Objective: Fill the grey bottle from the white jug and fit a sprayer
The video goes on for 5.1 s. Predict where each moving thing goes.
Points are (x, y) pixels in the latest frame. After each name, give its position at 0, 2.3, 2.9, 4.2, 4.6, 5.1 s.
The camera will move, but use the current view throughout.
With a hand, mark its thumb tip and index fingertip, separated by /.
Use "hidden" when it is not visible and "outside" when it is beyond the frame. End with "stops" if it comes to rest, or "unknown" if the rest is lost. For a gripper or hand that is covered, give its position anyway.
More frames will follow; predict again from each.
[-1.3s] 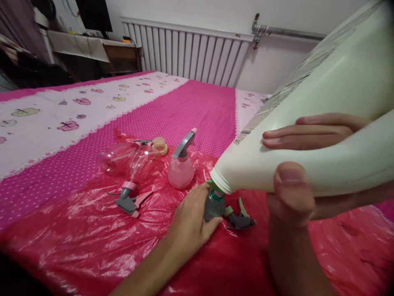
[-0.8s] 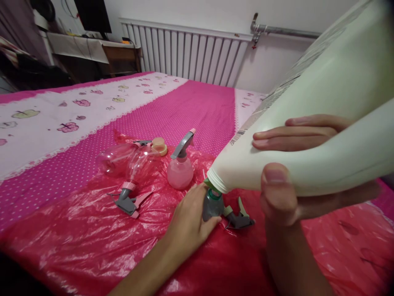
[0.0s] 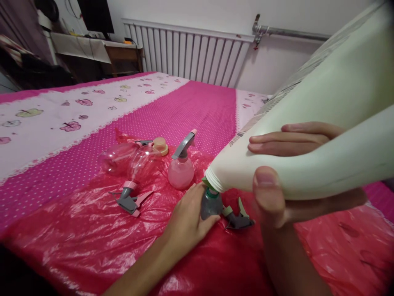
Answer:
white detergent jug: (320, 119) (310, 139) (312, 131) hidden hidden (289, 133)
right hand: (261, 162)/(260, 159) (301, 140)/(298, 141) (331, 117)/(314, 124) unknown

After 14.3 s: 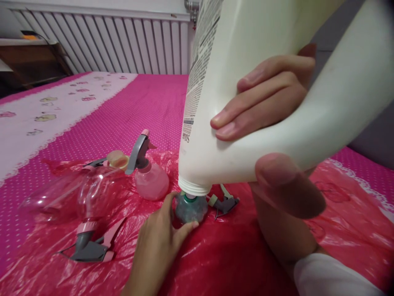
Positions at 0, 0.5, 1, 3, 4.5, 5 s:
white detergent jug: hidden hidden (263, 70) (282, 138) (271, 156) (335, 143)
translucent jug cap: (117, 160) (117, 160) (117, 160) (117, 160) (115, 165) (103, 149)
left hand: (193, 216)/(180, 195) (194, 218)/(180, 196) (193, 217)/(180, 196) (242, 292)/(258, 276) (121, 158)/(116, 153) (101, 142)/(94, 136)

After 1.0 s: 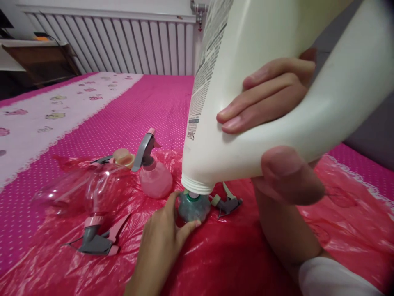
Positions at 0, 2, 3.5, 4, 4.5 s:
white detergent jug: (271, 70) (287, 139) (275, 157) (342, 145) hidden
translucent jug cap: (123, 158) (123, 158) (120, 162) (109, 146) hidden
left hand: (196, 215)/(183, 194) (244, 292)/(260, 277) (126, 156)/(121, 150) (107, 139)/(101, 134) unknown
right hand: (273, 72)/(227, 127) (357, 81)/(311, 101) (322, 134)/(291, 137) outside/(345, 123) unknown

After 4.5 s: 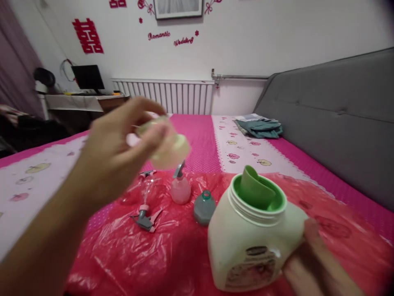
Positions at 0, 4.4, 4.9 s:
white detergent jug: hidden (207, 265) (242, 266)
translucent jug cap: (166, 146) (236, 245) (272, 246)

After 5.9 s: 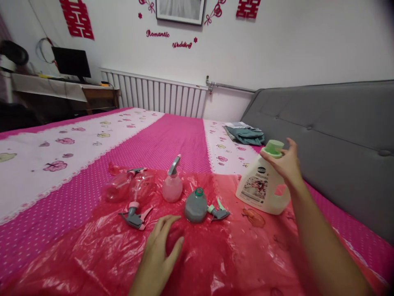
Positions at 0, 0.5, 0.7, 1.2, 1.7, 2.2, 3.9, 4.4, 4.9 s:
grey bottle with green neck: (196, 206) (196, 206) (198, 204) (198, 202) (186, 208) (183, 211) (188, 212) (189, 217) (189, 217)
grey and green sprayer head: (219, 213) (219, 213) (219, 213) (217, 213) (223, 221) (223, 209) (232, 147) (214, 164) (198, 179)
left hand: (179, 234)/(180, 220) (189, 225)/(188, 209) (204, 211)/(196, 190) (204, 208)/(195, 185) (192, 213)/(185, 188) (189, 220)/(183, 196) (193, 220)/(187, 201) (192, 227)/(185, 202) (194, 225)/(185, 201)
right hand: (268, 148)/(285, 142) (256, 183)/(266, 171) (218, 216)/(221, 203) (216, 217)/(215, 209) (217, 209)/(220, 201) (217, 212)/(219, 202) (233, 140)/(231, 137) unknown

